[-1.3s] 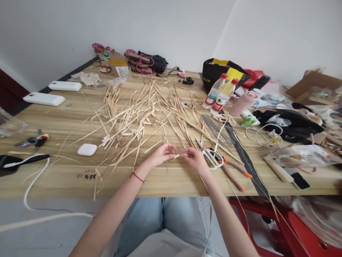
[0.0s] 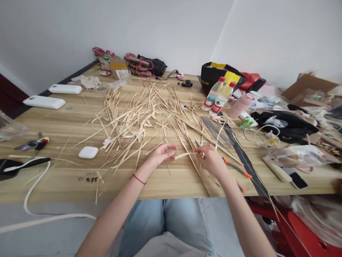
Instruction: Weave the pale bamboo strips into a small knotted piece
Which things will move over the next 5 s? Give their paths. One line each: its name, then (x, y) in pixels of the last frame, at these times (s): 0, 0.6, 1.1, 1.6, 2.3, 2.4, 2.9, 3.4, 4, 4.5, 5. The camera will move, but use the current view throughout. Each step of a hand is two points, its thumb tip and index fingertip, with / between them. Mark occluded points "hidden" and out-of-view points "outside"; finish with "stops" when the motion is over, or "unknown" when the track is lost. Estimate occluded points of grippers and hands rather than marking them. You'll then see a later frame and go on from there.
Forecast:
left hand: (175, 153)/(176, 147) (175, 154)/(173, 141) (174, 153)/(174, 151) (177, 156)/(172, 153) (173, 151)/(171, 153) (172, 152)/(172, 152) (168, 152)/(170, 148) (171, 150)/(170, 149) (171, 148)/(171, 139) (173, 149)/(171, 148) (156, 142)/(157, 150)
right hand: (199, 154)/(194, 152) (198, 128)/(198, 127) (178, 143)/(176, 144) (175, 145)/(174, 148) (174, 148)/(174, 144) (175, 148)/(175, 144) (175, 146)/(177, 147) (175, 144)/(176, 147) (175, 147)/(180, 145) (175, 148)/(179, 144) (173, 148)/(176, 144)

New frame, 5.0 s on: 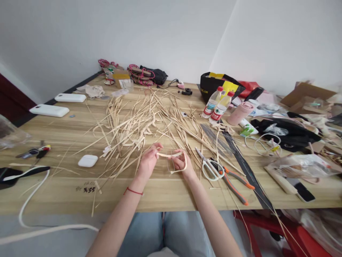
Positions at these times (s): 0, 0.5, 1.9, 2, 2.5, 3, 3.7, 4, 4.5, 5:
pale bamboo strip piece with a small woven knot: (174, 164) (172, 165) (175, 168) (175, 169) (180, 175) (182, 173) (183, 167) (184, 165) (183, 165) (180, 165)
left hand: (156, 151)/(156, 159) (159, 149)/(162, 149) (173, 165)/(174, 152) (172, 165)/(175, 153) (173, 165)/(176, 157) (180, 178)/(176, 174) (181, 170)/(178, 171) (179, 167)/(173, 157) (181, 167)/(181, 161) (175, 160)/(177, 152)
right hand: (173, 157)/(176, 153) (172, 159)/(175, 154) (189, 156)/(186, 153) (198, 157)/(194, 154) (226, 173)/(225, 169) (187, 183)/(187, 180) (185, 173)/(187, 178) (191, 172)/(194, 176) (189, 170)/(192, 175) (190, 180)/(194, 185)

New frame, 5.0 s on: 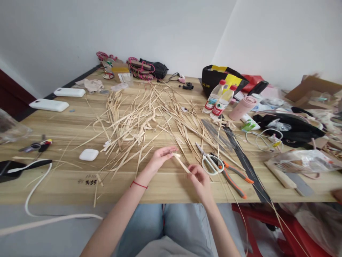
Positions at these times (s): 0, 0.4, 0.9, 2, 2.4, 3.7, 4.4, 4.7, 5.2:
pale bamboo strip piece with a small woven knot: (179, 159) (176, 158) (173, 153) (173, 155) (173, 155) (174, 158) (175, 157) (175, 157) (175, 160)
left hand: (174, 155)/(177, 147) (170, 151)/(171, 142) (172, 155)/(174, 146) (174, 155)/(175, 150) stops
right hand: (189, 174)/(193, 179) (191, 189)/(197, 193) (174, 156)/(175, 158) (174, 154)/(175, 160) (175, 156)/(175, 160) (176, 158)/(177, 162) (177, 158)/(178, 162) (176, 159)/(177, 163) (176, 163)/(175, 160)

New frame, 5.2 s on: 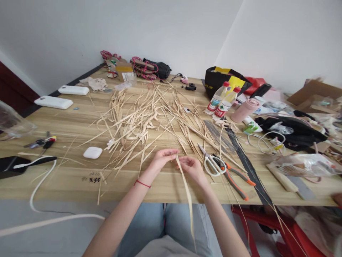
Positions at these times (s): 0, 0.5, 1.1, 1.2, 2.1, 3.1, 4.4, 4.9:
pale bamboo strip piece with a small woven knot: (178, 160) (177, 155) (175, 156) (175, 155) (173, 158) (171, 159) stops
left hand: (177, 157)/(178, 150) (179, 159)/(181, 155) (178, 155)/(175, 155) (178, 155)/(175, 156) (174, 150)/(173, 152) (168, 147)/(166, 149) (169, 149)/(164, 146) (169, 148)/(162, 144)
right hand: (179, 163)/(178, 160) (178, 156)/(179, 156) (180, 158)/(178, 157) (179, 160)/(178, 157) (176, 164)/(177, 158) (176, 164)/(175, 160) (172, 156)/(170, 152) (172, 156)/(169, 153)

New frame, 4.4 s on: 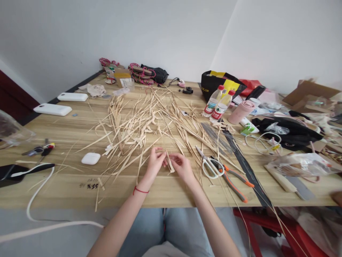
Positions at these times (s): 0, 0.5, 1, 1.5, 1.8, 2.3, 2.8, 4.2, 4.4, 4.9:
left hand: (167, 152)/(162, 150) (167, 152)/(161, 148) (165, 152)/(157, 145) (167, 153)/(167, 150) (170, 157)/(172, 153) (169, 155)/(169, 155) (167, 155)/(168, 155) (165, 151)/(168, 151) stops

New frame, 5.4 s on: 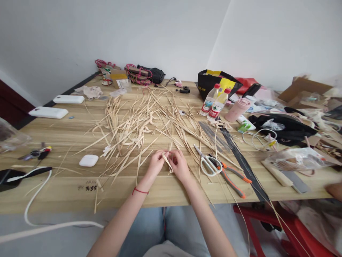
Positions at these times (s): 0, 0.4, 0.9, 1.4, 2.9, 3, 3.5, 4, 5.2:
pale bamboo strip piece with a small woven knot: (168, 163) (169, 163) (168, 163) (166, 162) (165, 161) (167, 160) (162, 159) (161, 158) (165, 161)
left hand: (168, 153)/(171, 154) (174, 159)/(173, 157) (173, 158)/(172, 156) (168, 155)/(167, 155) (167, 153)/(164, 159) (170, 156)/(168, 159) (153, 163)/(155, 166) (139, 160)/(135, 167) (161, 161)/(168, 156)
right hand: (170, 160)/(168, 153) (170, 160)/(168, 155) (171, 159)/(168, 157) (175, 159)/(178, 161) (176, 157)/(179, 165) (174, 158)/(177, 166) (175, 151)/(176, 150) (159, 144)/(159, 145) (163, 139)/(163, 145)

